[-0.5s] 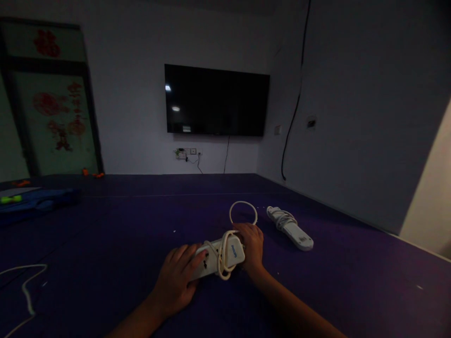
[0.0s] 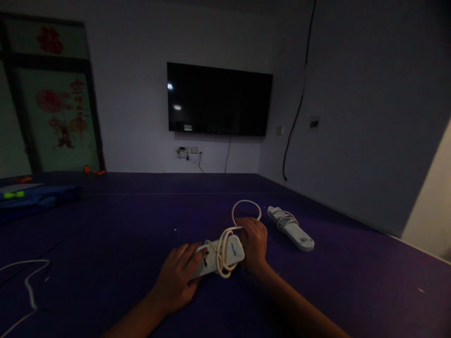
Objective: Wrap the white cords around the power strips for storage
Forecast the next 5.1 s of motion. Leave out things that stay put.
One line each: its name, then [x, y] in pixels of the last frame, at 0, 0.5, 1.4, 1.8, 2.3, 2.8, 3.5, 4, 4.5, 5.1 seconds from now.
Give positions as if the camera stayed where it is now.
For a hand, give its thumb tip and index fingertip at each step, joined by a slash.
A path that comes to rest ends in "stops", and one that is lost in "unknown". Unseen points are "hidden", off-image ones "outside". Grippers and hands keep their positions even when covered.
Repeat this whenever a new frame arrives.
white power strip with cord and plug: [216, 256] [197, 239] [200, 241] [201, 243] [182, 226] [199, 241] [179, 226] [168, 226] [159, 232] [151, 242]
left hand: [191, 272]/[206, 250] [186, 256]/[189, 236] [189, 257]/[186, 240] [188, 260]/[187, 243] [182, 244]/[171, 230] [187, 257]/[186, 241] [178, 242]/[169, 228] [160, 240]/[160, 223] [143, 245]/[152, 223] [156, 241]/[162, 226]
right hand: [242, 229]/[234, 223] [247, 229]/[238, 219] [219, 249]/[213, 244] [233, 233]/[231, 215] [238, 233]/[229, 228] [234, 233]/[223, 222] [243, 223]/[240, 220] [257, 219]/[252, 221] [258, 218]/[253, 218] [237, 231]/[230, 226]

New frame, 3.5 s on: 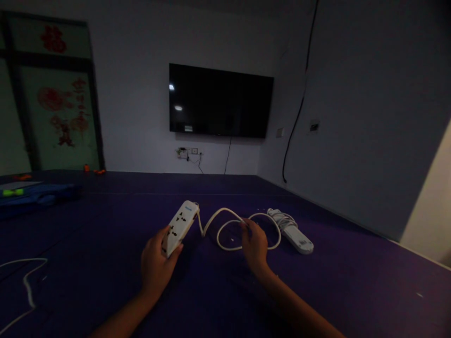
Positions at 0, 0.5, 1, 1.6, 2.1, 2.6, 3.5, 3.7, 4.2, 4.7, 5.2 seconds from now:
white power strip with cord and plug: [180, 226] [169, 226] [159, 232] [151, 241] [141, 241] [142, 240] [137, 242] [140, 243] [145, 243] [145, 241] [147, 240]
left hand: [179, 242]/[169, 228] [160, 240]/[161, 223] [143, 244]/[152, 222] [157, 241]/[162, 226] [216, 216]/[216, 192] [175, 171]/[172, 176] [221, 205]/[217, 190] [220, 202]/[219, 204] [139, 167]/[147, 178] [138, 157]/[146, 170] [153, 161]/[149, 162]
right hand: [243, 224]/[241, 221] [257, 220]/[252, 223] [259, 219]/[254, 220] [237, 233]/[231, 227] [212, 203]/[207, 177] unknown

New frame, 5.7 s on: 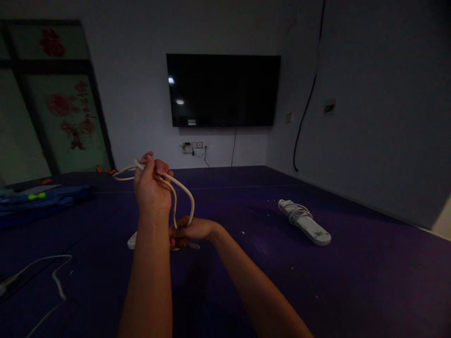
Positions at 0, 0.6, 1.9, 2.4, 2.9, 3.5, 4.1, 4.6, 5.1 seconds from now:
white power strip with cord and plug: [156, 239] [166, 239] [194, 239] [196, 241] [196, 244] [201, 247] [201, 249] [202, 249] [202, 242]
left hand: [148, 154]/[149, 157] [32, 166]/[50, 175] unknown
right hand: [162, 239]/[175, 244] [197, 208]/[206, 213] [205, 190]/[207, 172] [211, 183]/[223, 202] [225, 204]/[226, 206] [225, 188]/[216, 185] [225, 180]/[222, 180] [213, 182]/[207, 176] [203, 196]/[202, 188]

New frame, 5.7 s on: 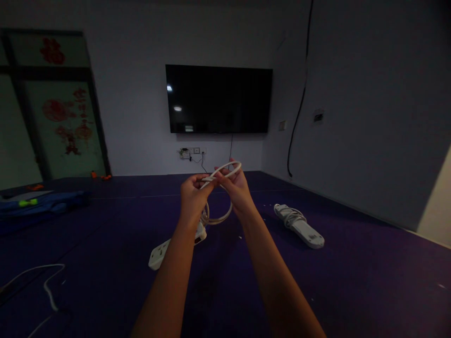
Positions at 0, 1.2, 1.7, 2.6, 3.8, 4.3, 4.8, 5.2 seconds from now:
white power strip with cord and plug: [178, 246] [188, 249] [187, 251] [186, 252] [187, 262] [186, 263] [187, 260] [185, 259]
left hand: [220, 180]/[211, 178] [210, 191]/[215, 189] [209, 184]/[209, 190] [194, 170]/[206, 173] [209, 176]/[210, 193] [213, 182]/[205, 182] [209, 179]/[200, 178] [207, 176]/[205, 178]
right hand: [217, 175]/[228, 159] [219, 185]/[201, 170] [212, 184]/[214, 191] [214, 175]/[219, 190] [210, 181]/[218, 192] [207, 177]/[212, 190] [227, 207]/[209, 187] [218, 207]/[210, 177]

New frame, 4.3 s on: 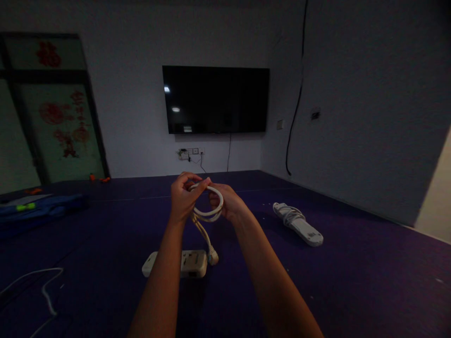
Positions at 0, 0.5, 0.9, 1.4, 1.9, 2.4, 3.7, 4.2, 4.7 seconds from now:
white power strip with cord and plug: [184, 264] [184, 261] [182, 260] [182, 260] [183, 255] [184, 256] [172, 266] [168, 262] [176, 261]
left hand: [210, 182]/[202, 183] [205, 179]/[197, 179] [204, 176]/[201, 179] [217, 208]/[217, 173] [203, 187]/[203, 172] [205, 185]/[208, 172] [150, 165]/[148, 178] [138, 166]/[138, 181] [174, 165]/[172, 175]
right hand: [204, 177]/[209, 190] [223, 206]/[206, 188] [215, 207]/[207, 177] [217, 185]/[214, 171] [209, 182]/[212, 163] [210, 175]/[206, 181] [202, 198]/[190, 208] unknown

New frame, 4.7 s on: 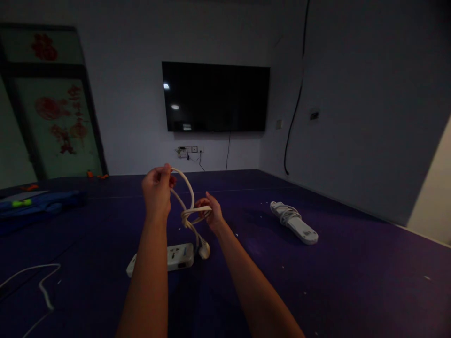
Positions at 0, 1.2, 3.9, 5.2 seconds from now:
white power strip with cord and plug: [172, 258] [162, 256] hidden [106, 242]
left hand: [171, 163]/[170, 173] [191, 196]/[186, 187] unknown
right hand: [204, 190]/[198, 206] [202, 180]/[196, 185] [208, 186]/[204, 191] [292, 196]/[290, 196]

